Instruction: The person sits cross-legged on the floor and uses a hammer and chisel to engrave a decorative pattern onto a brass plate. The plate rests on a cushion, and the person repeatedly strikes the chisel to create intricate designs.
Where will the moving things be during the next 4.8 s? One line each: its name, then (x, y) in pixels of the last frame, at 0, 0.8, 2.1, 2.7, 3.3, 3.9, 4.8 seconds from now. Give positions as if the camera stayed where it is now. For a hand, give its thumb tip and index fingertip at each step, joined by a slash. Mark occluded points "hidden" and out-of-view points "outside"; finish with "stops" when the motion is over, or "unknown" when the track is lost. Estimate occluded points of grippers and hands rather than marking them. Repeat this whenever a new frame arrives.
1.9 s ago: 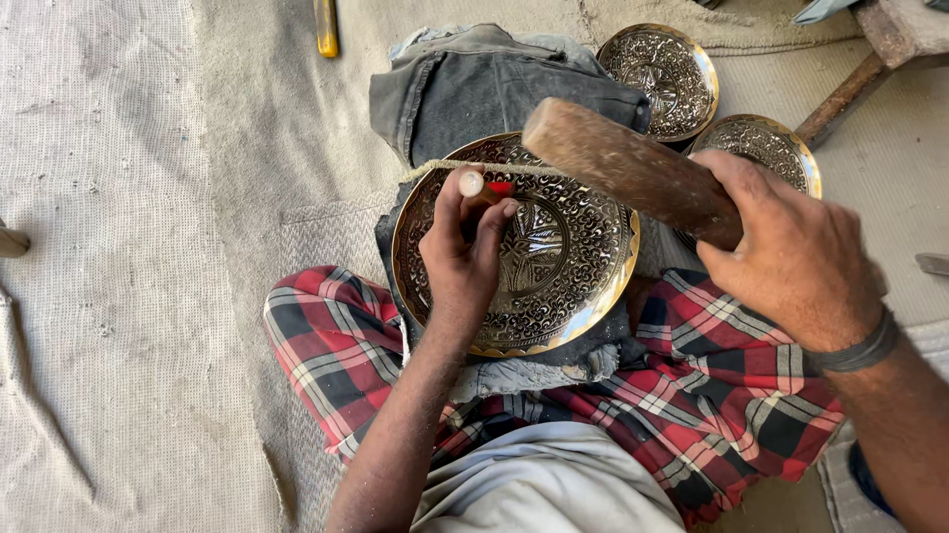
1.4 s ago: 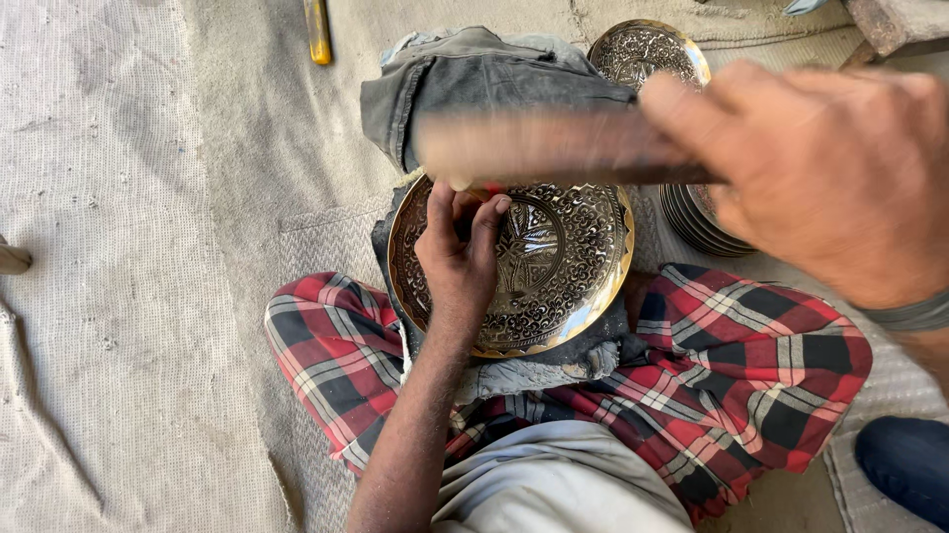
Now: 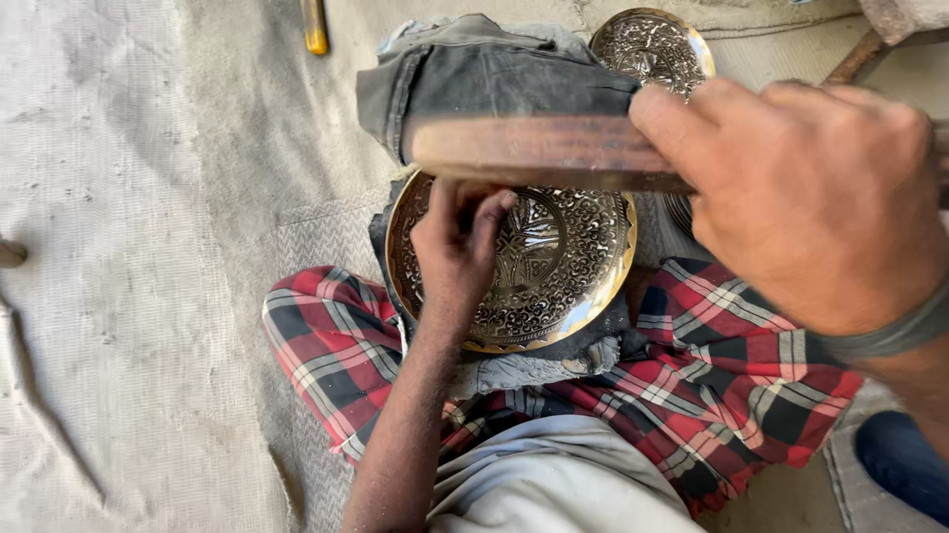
wooden striking stick: (630, 154) (637, 143) (653, 119) (752, 94) (811, 98) (678, 151) (657, 427)
orange-handled chisel with red band: hidden (492, 182) (494, 182) (499, 185) (506, 186) (508, 188) (325, 264)
left hand: (501, 200)/(481, 180) (507, 198)/(479, 165) (510, 202)/(485, 155) (515, 206)/(493, 155) (516, 209)/(496, 160) (519, 213)/(503, 159) (351, 278)/(344, 254)
right hand: (710, 143)/(661, 92) (709, 150)/(668, 85) (711, 188)/(701, 79) (689, 167)/(728, 71) (697, 174)/(718, 131) (708, 219)/(722, 121) (663, 271)/(661, 257)

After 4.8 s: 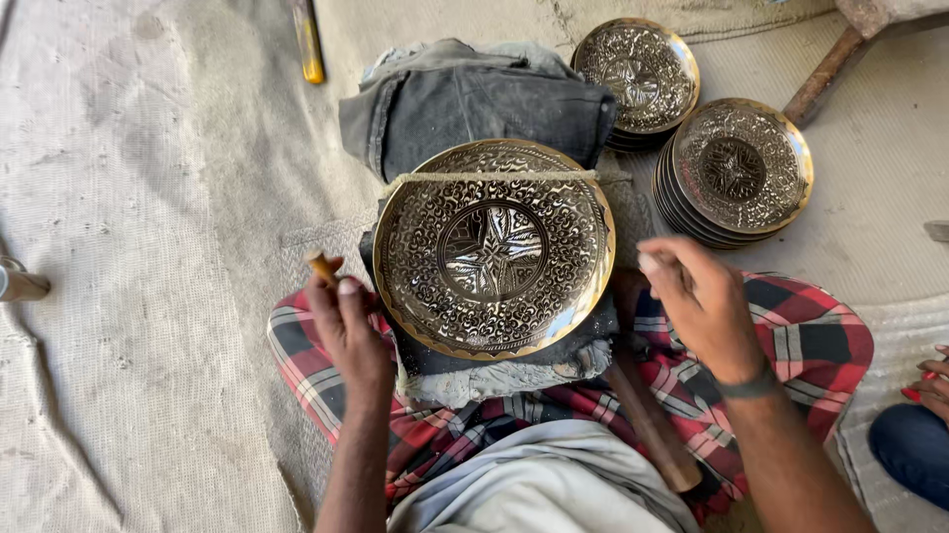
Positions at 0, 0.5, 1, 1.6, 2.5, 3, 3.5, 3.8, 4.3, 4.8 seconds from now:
wooden striking stick: (647, 415) (647, 415) (647, 415) (619, 397) (634, 126) (607, 97) (683, 29) (680, 60) (703, 41) (639, 81)
orange-handled chisel with red band: (325, 272) (377, 151) (410, 141) (475, 182) (510, 183) (510, 167) (513, 162) (514, 164) stops
thin beige rope: (501, 176) (501, 176) (501, 167) (530, 143) stops
left hand: (349, 285)/(342, 263) (384, 168)/(375, 138) (403, 168)/(396, 130) (503, 206)/(459, 161) (525, 191)/(500, 163) (521, 185)/(496, 147) (522, 189)/(498, 138) (523, 192)/(499, 141) (526, 188)/(504, 130) (528, 190)/(511, 136)
right hand: (648, 266)/(647, 253) (596, 278)/(606, 295) (586, 162)/(579, 156) (606, 403)/(627, 350) (748, 197)/(704, 103) (727, 181)/(693, 84) (676, 145)/(712, 51) (683, 151)/(701, 61) (690, 154)/(705, 71) (710, 184)/(709, 88)

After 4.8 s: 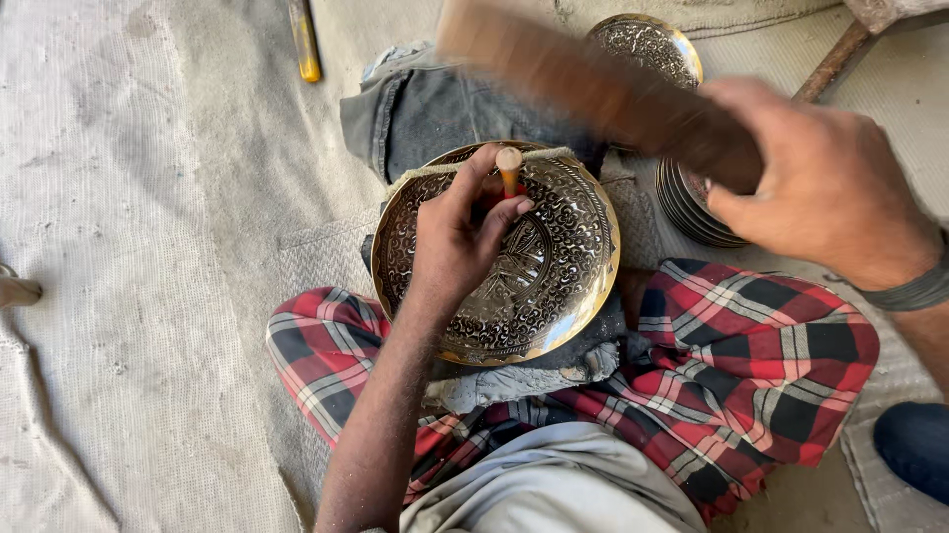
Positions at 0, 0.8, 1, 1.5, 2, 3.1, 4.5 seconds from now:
wooden striking stick: (638, 107) (699, 116) (668, 118) (700, 124) (717, 110) (638, 164) (627, 161)
left hand: (521, 202)/(502, 147) (521, 212)/(506, 154) (522, 212)/(507, 151) (518, 215)/(507, 156) (515, 214)/(492, 159) (519, 219)/(509, 172) (520, 225)/(512, 158)
right hand: (709, 194)/(707, 95) (688, 194)/(708, 120) (696, 198)/(719, 102) (693, 199)/(716, 118) (722, 181)/(740, 92) (726, 212)/(704, 139) (700, 231)/(697, 146)

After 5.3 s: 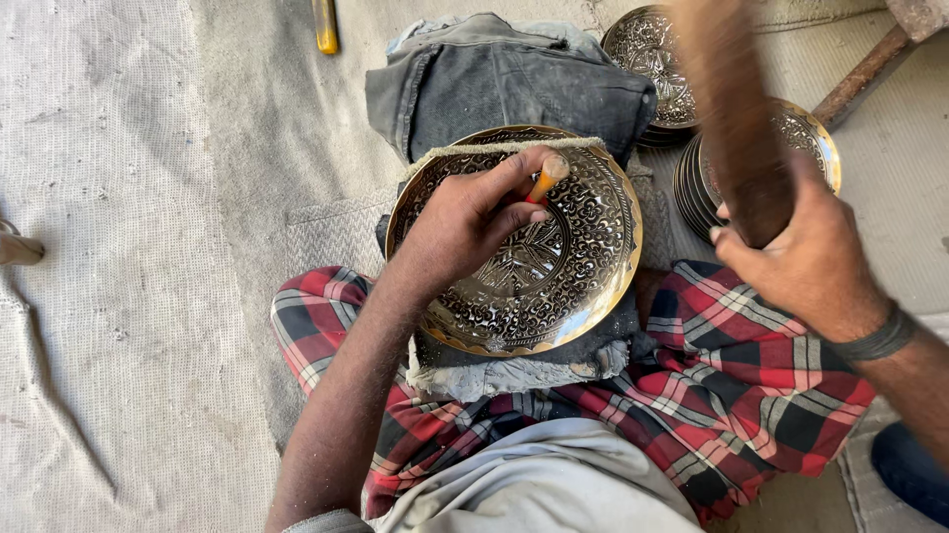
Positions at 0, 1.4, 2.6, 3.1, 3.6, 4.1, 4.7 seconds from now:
wooden striking stick: (744, 141) (681, 190) (627, 101) (603, 98) (620, 116) (809, 88) (665, 120)
orange-handled chisel with red band: (541, 187) (514, 162) stops
left hand: (543, 220)/(549, 152) (529, 187)/(500, 129) (531, 181)/(503, 121) (528, 184)/(504, 123) (525, 182)/(504, 131) (527, 195)/(511, 133) (523, 195)/(513, 129)
right hand: (717, 226)/(753, 150) (720, 266)/(748, 186) (722, 171)/(708, 60) (712, 159)/(686, 58) (723, 172)/(710, 79) (729, 156)/(782, 45) (750, 177)/(738, 96)

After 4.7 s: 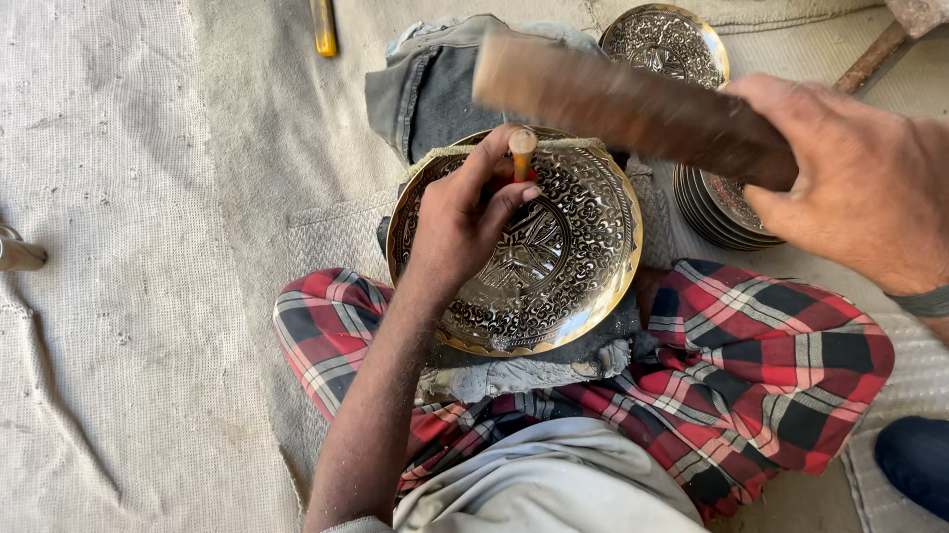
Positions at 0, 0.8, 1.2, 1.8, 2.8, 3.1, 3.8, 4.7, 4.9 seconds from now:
wooden striking stick: (667, 118) (648, 118) (645, 115) (645, 114) (695, 128) (747, 182) (712, 120) (676, 127) (658, 140)
orange-handled chisel with red band: (522, 164) (525, 163) (526, 163) (521, 167) (530, 171) (537, 162) (546, 167) stops
left hand: (525, 193)/(515, 127) (534, 190)/(523, 126) (535, 193)/(526, 127) (532, 195)/(522, 128) (533, 205)/(529, 135) (544, 199)/(536, 130) (549, 201)/(548, 127) (549, 197)/(549, 126) (549, 201)/(541, 133)
right hand: (753, 176)/(741, 95) (723, 162)/(710, 92) (722, 179)/(720, 84) (725, 189)/(719, 98) (730, 212)/(753, 128) (683, 284)/(720, 236) (741, 193)/(761, 101) (745, 206)/(754, 127) (728, 215)/(730, 127)

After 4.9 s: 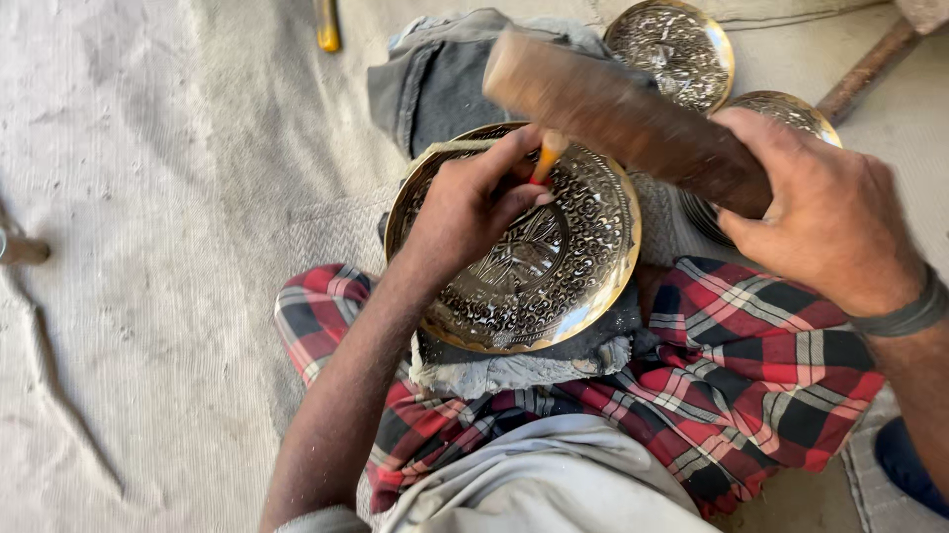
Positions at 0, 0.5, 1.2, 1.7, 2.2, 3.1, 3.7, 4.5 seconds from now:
wooden striking stick: (655, 136) (659, 138) (652, 155) (678, 155) (799, 164) (824, 256) (790, 179) (730, 181)
orange-handled chisel with red band: (544, 164) (536, 171) (535, 171) (531, 175) (535, 177) (590, 180) (576, 173) (570, 169)
left hand: (546, 198)/(538, 129) (540, 197)/(538, 127) (540, 203)/(533, 135) (536, 205)/(539, 137) (535, 210)/(541, 148) (576, 199)/(614, 153) (569, 197)/(594, 144) (566, 197)/(582, 140)
right hand: (726, 211)/(727, 122) (729, 195)/(729, 122) (717, 238)/(720, 149) (696, 243)/(714, 147) (710, 245)/(748, 189) (724, 271)/(789, 241) (715, 239)/(767, 192) (748, 255)/(791, 178)

